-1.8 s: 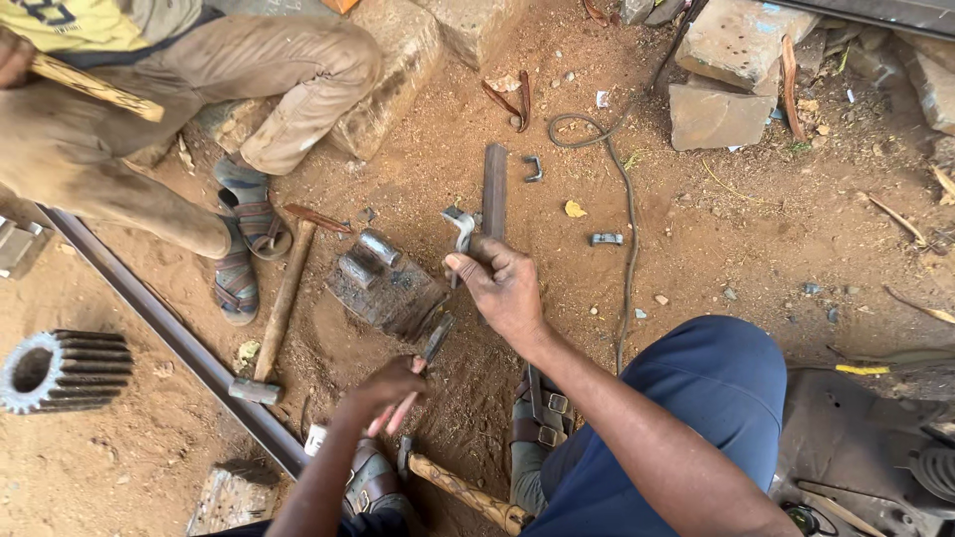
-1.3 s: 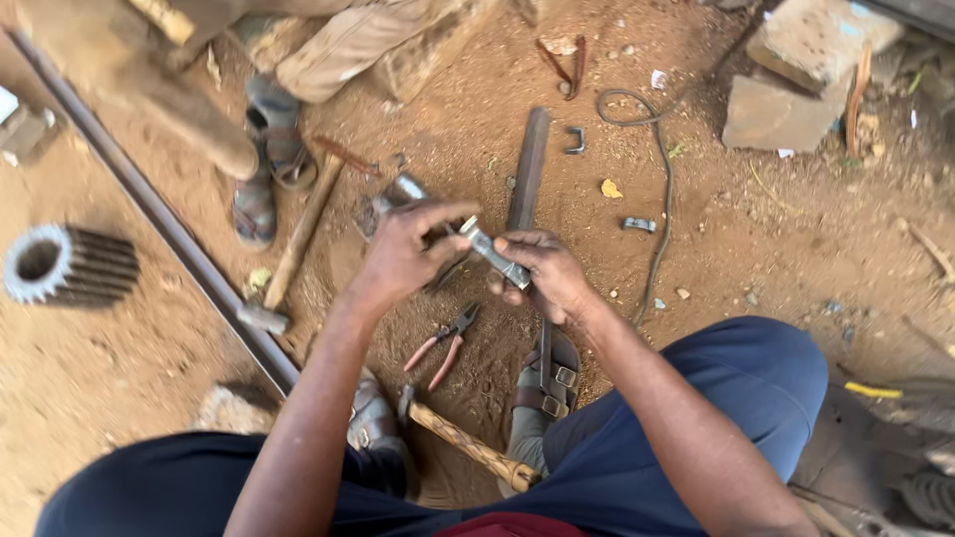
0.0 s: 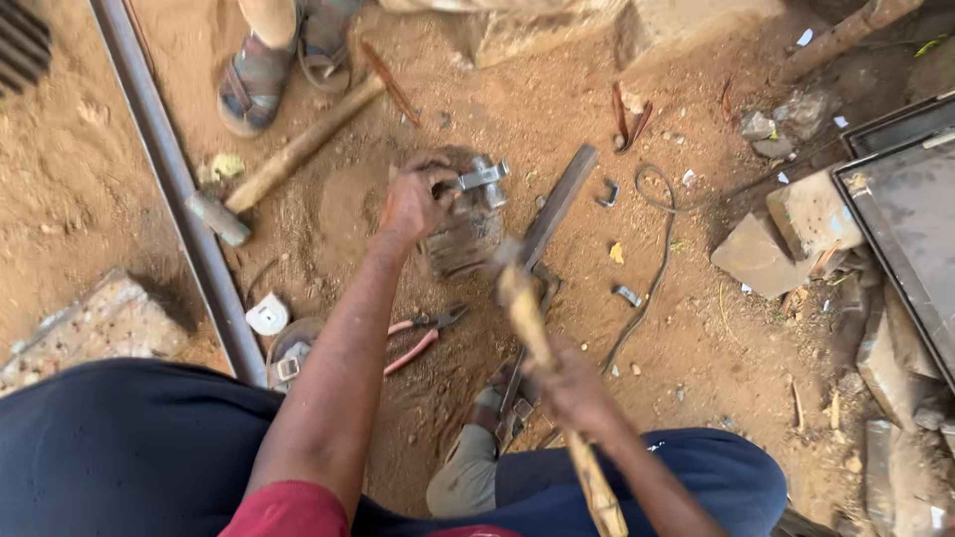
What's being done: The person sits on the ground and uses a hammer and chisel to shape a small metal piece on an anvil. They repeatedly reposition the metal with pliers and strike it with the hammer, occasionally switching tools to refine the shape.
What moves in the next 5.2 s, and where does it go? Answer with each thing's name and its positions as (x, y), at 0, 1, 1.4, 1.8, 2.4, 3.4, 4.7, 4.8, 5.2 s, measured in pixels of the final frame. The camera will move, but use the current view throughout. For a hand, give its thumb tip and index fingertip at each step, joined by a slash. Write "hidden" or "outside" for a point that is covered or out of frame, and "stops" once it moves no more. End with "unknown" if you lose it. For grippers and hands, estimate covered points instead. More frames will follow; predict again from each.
small bent metal strip: (479, 178) (476, 178) (480, 176) (507, 232) (539, 298) (458, 174) (448, 175) stops
wooden-handled hammer: (549, 373) (546, 256) (684, 217) (634, 174) (589, 387) (576, 364) (566, 220) (522, 255) (590, 288)
left hand: (460, 196)/(465, 170) (463, 188)/(462, 168) (462, 191)/(463, 167) (455, 181)/(459, 151) (524, 297)/(520, 295) (448, 188)/(447, 179) (433, 186)/(434, 165) (434, 191)/(431, 171) (434, 175)/(435, 168)
right hand: (519, 365)/(520, 346) (528, 249)/(533, 250) (564, 249)/(559, 239) (606, 227)/(607, 220) (586, 346)/(585, 346) (563, 319)/(563, 330) (516, 220)/(519, 214) (500, 239)/(504, 235) (578, 296)/(573, 281)

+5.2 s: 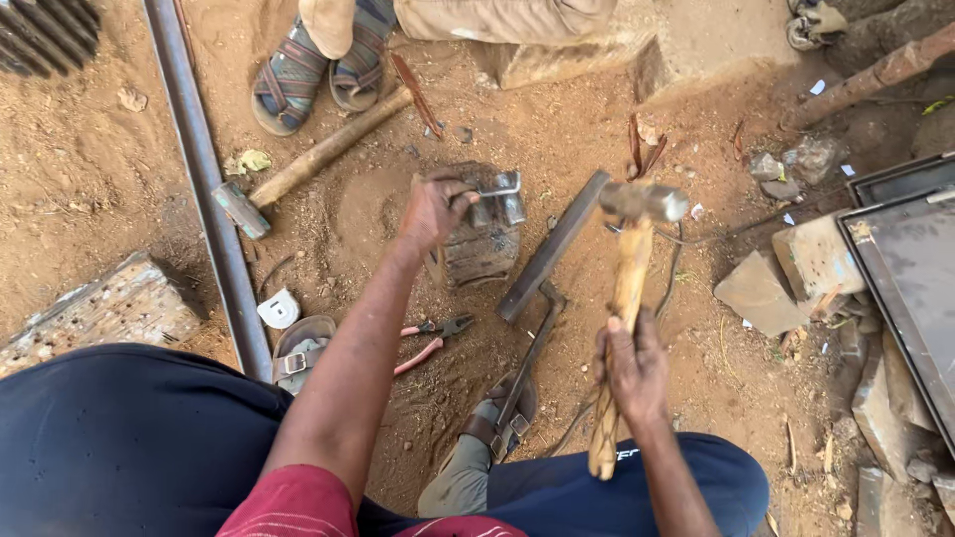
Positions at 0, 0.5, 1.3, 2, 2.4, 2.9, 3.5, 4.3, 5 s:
small bent metal strip: (497, 192) (496, 192) (497, 196) (565, 315) (560, 304) (575, 313) (591, 341) (478, 200) (448, 193)
pink-handled pliers: (434, 336) (434, 336) (434, 336) (423, 341) (424, 360) (519, 389) (575, 418) (469, 253) (451, 251)
wooden-handled hammer: (624, 313) (614, 340) (564, 428) (530, 422) stops
metal-handled chisel tool: (530, 362) (530, 362) (530, 362) (530, 362) (530, 362) (530, 362) (535, 353) (541, 341) (552, 348)
left hand: (483, 192)/(484, 187) (485, 189)/(489, 182) (504, 203)/(504, 187) (404, 364)/(420, 336) (422, 381)/(422, 384) (480, 484)/(524, 442) (526, 512)/(562, 471) (493, 273)/(496, 256) (493, 290)/(498, 248)
right hand: (615, 320)/(609, 305) (615, 329)/(601, 319) (571, 346)/(590, 340) (594, 321)/(588, 320) (603, 303)/(579, 304) (617, 327)/(598, 311) (635, 350)/(606, 332) (494, 369)/(522, 360) (529, 345)/(525, 352)

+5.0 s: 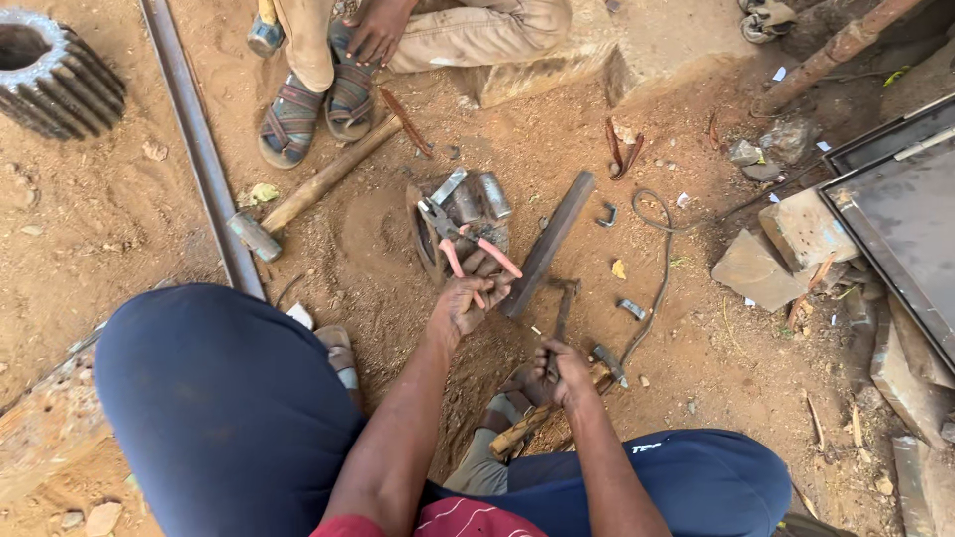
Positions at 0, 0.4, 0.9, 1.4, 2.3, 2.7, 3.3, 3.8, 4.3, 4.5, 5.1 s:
small bent metal strip: (448, 186) (442, 185) (446, 182) (492, 200) (480, 198) (474, 198) stops
pink-handled pliers: (455, 239) (439, 227) (439, 231) (484, 242) (468, 242) stops
metal-handled chisel tool: (561, 325) (543, 341) (551, 335) (594, 284) (542, 241) (537, 246) (533, 244) stops
left hand: (499, 271)/(499, 234) (493, 258)/(498, 213) (482, 228)/(490, 224) (482, 233)/(528, 250) (477, 241)/(513, 252) (476, 247)/(510, 249) (470, 240)/(507, 254) (468, 243)/(504, 258) (467, 246)/(499, 262) (467, 245)/(499, 260) (469, 242)/(506, 259)
right hand: (540, 327)/(537, 333) (513, 351)/(502, 364) (538, 328)/(517, 334) (585, 327)/(575, 316) (554, 311)/(566, 287) (552, 311)/(562, 290) (552, 311)/(563, 289) (553, 313)/(563, 292) (548, 317)/(564, 295) (545, 318)/(564, 290) (546, 316)/(564, 286)

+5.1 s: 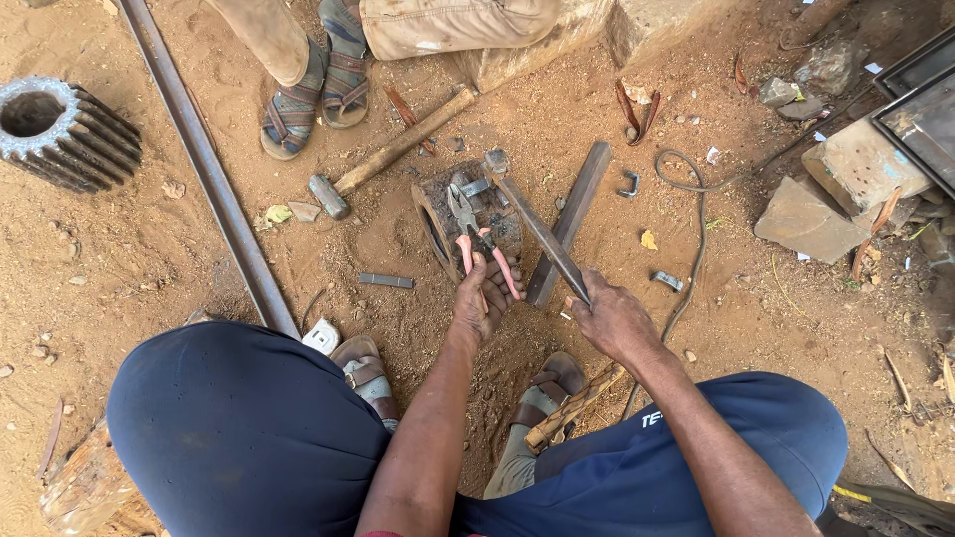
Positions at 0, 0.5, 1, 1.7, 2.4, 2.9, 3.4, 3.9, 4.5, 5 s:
left hand: (478, 235)/(520, 247) (475, 230)/(511, 237) (475, 236)/(506, 238) (478, 238)/(511, 248) (482, 242)/(507, 250) (485, 244)/(511, 253) (488, 248)/(515, 256) (487, 247)/(513, 252) (490, 252)/(518, 254) (494, 245)/(517, 258)

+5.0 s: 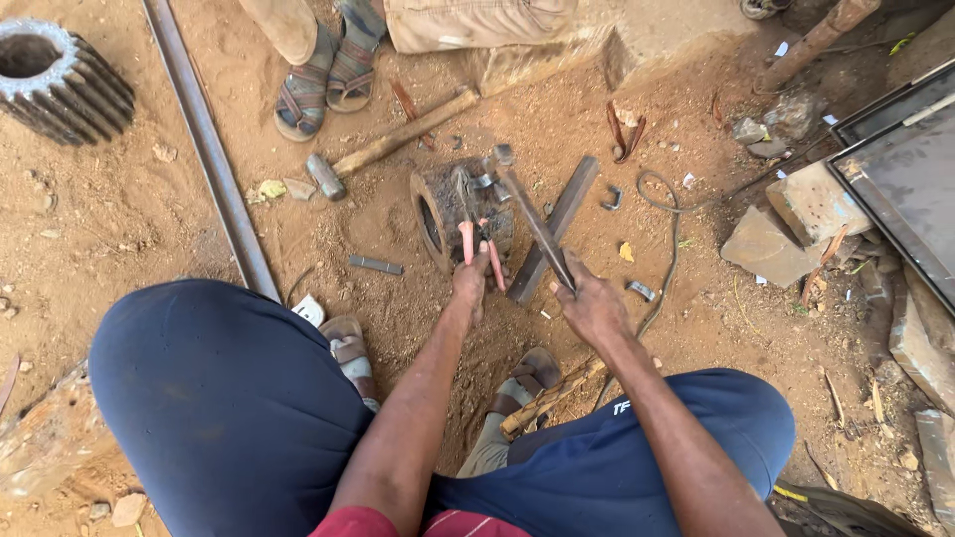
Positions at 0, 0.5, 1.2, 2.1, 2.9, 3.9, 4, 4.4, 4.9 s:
metal-handled chisel tool: (536, 222) (531, 226) (532, 228) (535, 223) (532, 223) (530, 218) (529, 219) (564, 191) (527, 228)
right hand: (558, 289)/(570, 247) (557, 289)/(565, 247) (561, 288)/(570, 247) (568, 281)/(571, 243) (565, 284)/(570, 243) (562, 281)/(566, 240) (564, 280)/(568, 239) (581, 270)/(595, 229) (564, 289)/(566, 249)

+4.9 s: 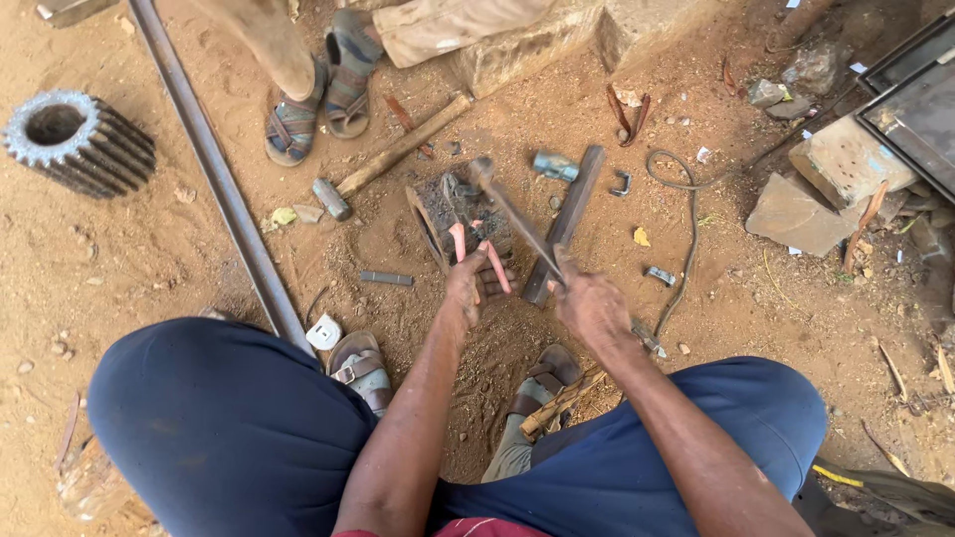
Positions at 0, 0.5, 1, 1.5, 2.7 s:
metal-handled chisel tool: (524, 228) (517, 230) (512, 195) (518, 233) (516, 237)
left hand: (487, 238)/(508, 252) (472, 235)/(493, 245) (468, 239)/(485, 249) (480, 243)/(493, 255) (454, 235)/(499, 255)
right hand: (567, 287)/(566, 246) (554, 294)/(556, 246) (532, 271)/(539, 223) (556, 298)/(558, 255) (556, 300)/(561, 263)

